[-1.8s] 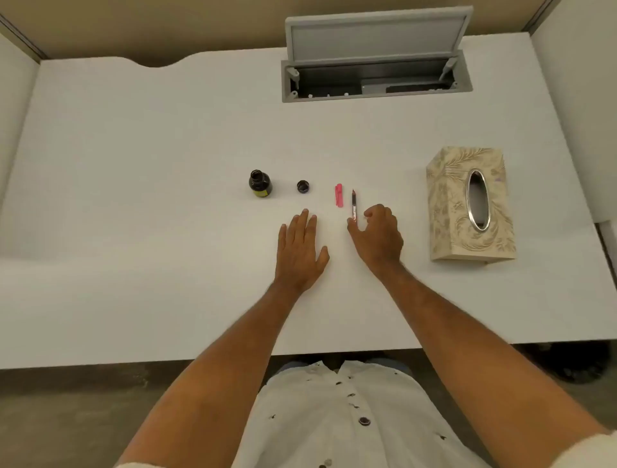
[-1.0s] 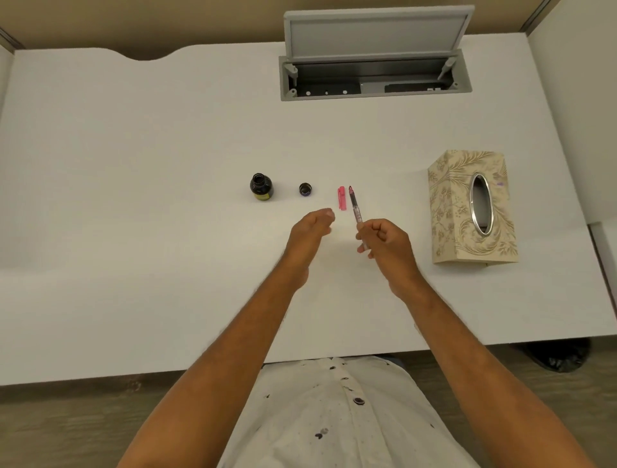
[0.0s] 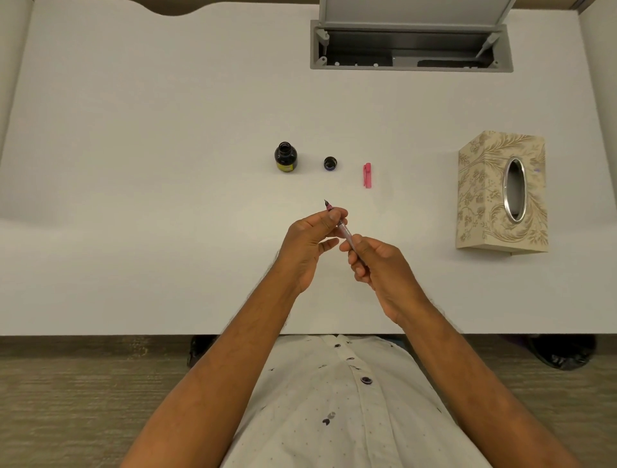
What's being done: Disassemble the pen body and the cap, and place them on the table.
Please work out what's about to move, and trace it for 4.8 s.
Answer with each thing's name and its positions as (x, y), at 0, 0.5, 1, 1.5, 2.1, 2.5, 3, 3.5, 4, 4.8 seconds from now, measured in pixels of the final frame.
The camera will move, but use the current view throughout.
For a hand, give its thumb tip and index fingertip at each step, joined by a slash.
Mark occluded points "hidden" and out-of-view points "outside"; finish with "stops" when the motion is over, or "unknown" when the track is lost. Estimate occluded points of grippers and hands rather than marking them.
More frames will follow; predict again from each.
fountain pen nib section with red-tipped converter: (339, 222) (338, 217) (342, 217) (348, 217) (351, 215) (353, 217) (353, 222) (351, 221) (349, 219) (338, 208)
translucent pen barrel: (351, 241) (352, 235) (351, 232) (362, 246) (366, 243) (370, 238) (368, 241) (365, 239) (364, 240) (381, 240)
left hand: (340, 215)/(349, 218) (338, 209)/(346, 211) (341, 208)/(351, 208) (345, 207)/(356, 207) (346, 209)/(354, 204) (346, 210)/(354, 206) (346, 215)/(354, 210) (345, 214)/(353, 210) (342, 213)/(350, 208) (329, 196)/(335, 193)
right hand: (356, 235)/(340, 249) (345, 235)/(353, 234) (351, 236)/(350, 245) (365, 230)/(348, 247) (365, 230)/(351, 248) (361, 238)/(364, 242) (362, 248)/(367, 247) (371, 242)/(361, 252) (372, 241)/(358, 243) (386, 244)/(383, 241)

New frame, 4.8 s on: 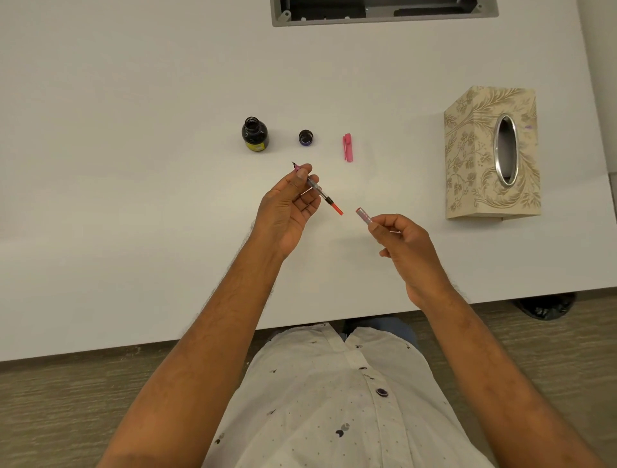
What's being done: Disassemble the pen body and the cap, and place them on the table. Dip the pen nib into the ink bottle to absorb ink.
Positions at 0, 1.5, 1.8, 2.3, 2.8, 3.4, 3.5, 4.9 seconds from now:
fountain pen nib section with red-tipped converter: (318, 189) (323, 190) (322, 185) (308, 149) (274, 112) (247, 99) (247, 101) (243, 118)
translucent pen barrel: (368, 220) (365, 169) (366, 168) (363, 174) (361, 180) stops
left hand: (307, 176)/(313, 172) (311, 178)/(317, 175) (309, 173)/(314, 169) (289, 144)/(298, 139) (265, 128)/(269, 121) (250, 106)/(247, 97) (249, 104)/(247, 97) (248, 117)/(249, 113)
right hand: (374, 224)/(370, 221) (366, 163)/(374, 166) (370, 156)/(376, 159) (332, 155)/(334, 153) (300, 84)/(297, 77) (254, 75)/(251, 69) (252, 78)/(250, 72) (246, 100)/(248, 100)

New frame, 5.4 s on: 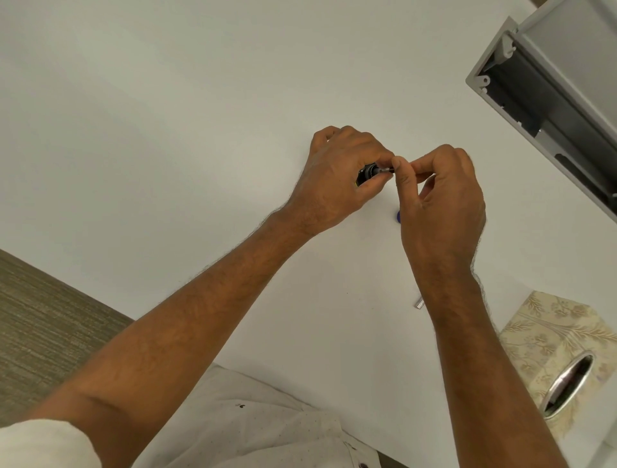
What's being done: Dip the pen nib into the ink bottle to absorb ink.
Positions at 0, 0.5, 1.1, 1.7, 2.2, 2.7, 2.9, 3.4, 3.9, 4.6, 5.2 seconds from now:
right hand: (403, 156)/(413, 171) (401, 164)/(407, 164) (403, 168)/(405, 160) (395, 170)/(407, 162) (401, 160)/(413, 181) (403, 170)/(410, 173) (406, 162)/(415, 182) (400, 174)/(403, 166) (403, 157)/(416, 182) (408, 161)/(418, 179) (409, 171)/(411, 172)

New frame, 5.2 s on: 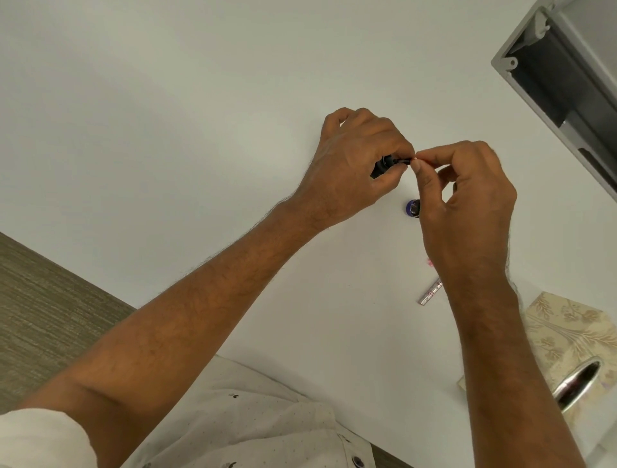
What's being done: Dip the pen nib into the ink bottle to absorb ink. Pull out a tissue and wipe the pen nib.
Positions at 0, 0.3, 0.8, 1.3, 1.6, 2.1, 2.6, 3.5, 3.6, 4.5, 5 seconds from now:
fountain pen nib section with red-tipped converter: (403, 160) (401, 159) (402, 158) (399, 157) (400, 157) (414, 157) (468, 181) (496, 291) (496, 301) (500, 363) (529, 387)
left hand: (402, 163)/(405, 161) (399, 161)/(401, 161) (399, 160)/(402, 159) (397, 160)/(401, 157) (399, 160)/(401, 157) (408, 159)/(415, 154) (437, 172)/(441, 165) (497, 289)/(509, 287) (497, 298)/(506, 292) (511, 361)/(519, 367) (535, 380)/(543, 384)
right hand: (426, 159)/(427, 160) (425, 146)/(433, 168) (422, 157)/(425, 154) (418, 147)/(428, 155) (420, 157)/(422, 150) (444, 155)/(445, 150) (514, 190)/(516, 181) (461, 323)/(463, 307) (455, 332)/(455, 317) (485, 391)/(476, 376) (583, 421)/(577, 414)

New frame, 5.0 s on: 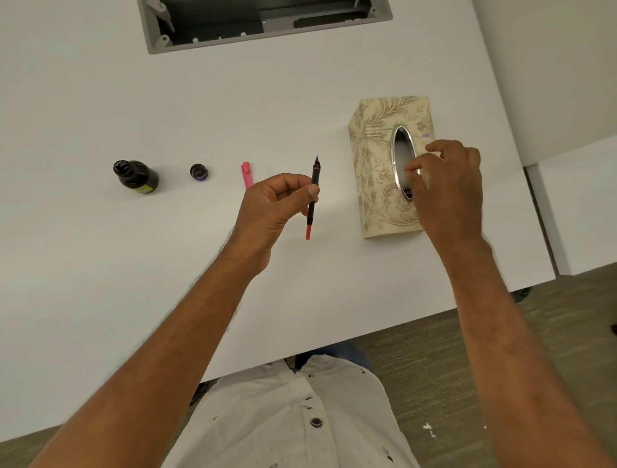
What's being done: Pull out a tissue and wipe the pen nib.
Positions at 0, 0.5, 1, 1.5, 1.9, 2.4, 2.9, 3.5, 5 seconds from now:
fountain pen nib section with red-tipped converter: (312, 198) (328, 190) (323, 184) (319, 190) (310, 195) (292, 209) (266, 228) (232, 253) hidden
white tissue: hidden hidden hidden (411, 155) (428, 155) (341, 181) (250, 225) (245, 227) (245, 236)
left hand: (312, 190)/(314, 187) (328, 182)/(329, 180) (323, 179)/(325, 174) (319, 183)/(321, 179) (309, 190)/(311, 186) (291, 202)/(293, 198) (248, 222)/(251, 214) (233, 248)/(230, 242) (241, 258)/(229, 269)
right hand: (418, 174)/(412, 174) (418, 176)/(411, 172) (412, 164)/(413, 170) (439, 144)/(435, 136) (471, 123)/(458, 118) (386, 148)/(380, 134) (242, 196)/(267, 192) (243, 215)/(226, 220) (246, 226)/(235, 219)

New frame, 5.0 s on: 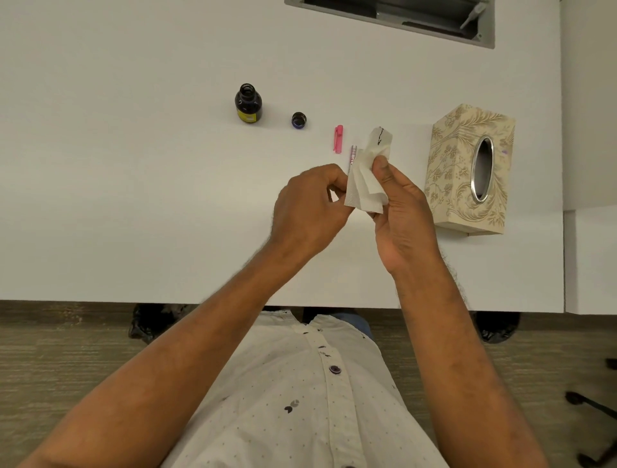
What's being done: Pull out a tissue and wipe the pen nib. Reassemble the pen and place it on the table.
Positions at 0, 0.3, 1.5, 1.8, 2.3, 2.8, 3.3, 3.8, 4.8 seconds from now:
fountain pen nib section with red-tipped converter: hidden (352, 209) (341, 251) (263, 288) (87, 374) (80, 318) (215, 218) (277, 164) (301, 140)
translucent pen barrel: (352, 159) (352, 159) (352, 159) (352, 159) (352, 159) (352, 159) (352, 159) (352, 160) (348, 200)
white tissue: (369, 174) (377, 170) (405, 189) (305, 232) (140, 326) (132, 313) (222, 264) (275, 207) (279, 177)
left hand: (362, 190)/(353, 195) (360, 196)/(364, 204) (339, 249)/(345, 249) (262, 286)/(275, 285) (86, 375)/(95, 368) (77, 318)/(86, 308) (218, 217)/(231, 212) (278, 163)/(287, 165) (295, 137)/(300, 142)
right hand: (375, 165)/(367, 156) (380, 157)/(369, 153) (402, 187)/(395, 182) (310, 242)/(304, 222) (132, 323)/(125, 317) (136, 312)/(121, 303) (237, 255)/(233, 244) (354, 175)/(353, 171) (350, 195)/(351, 191)

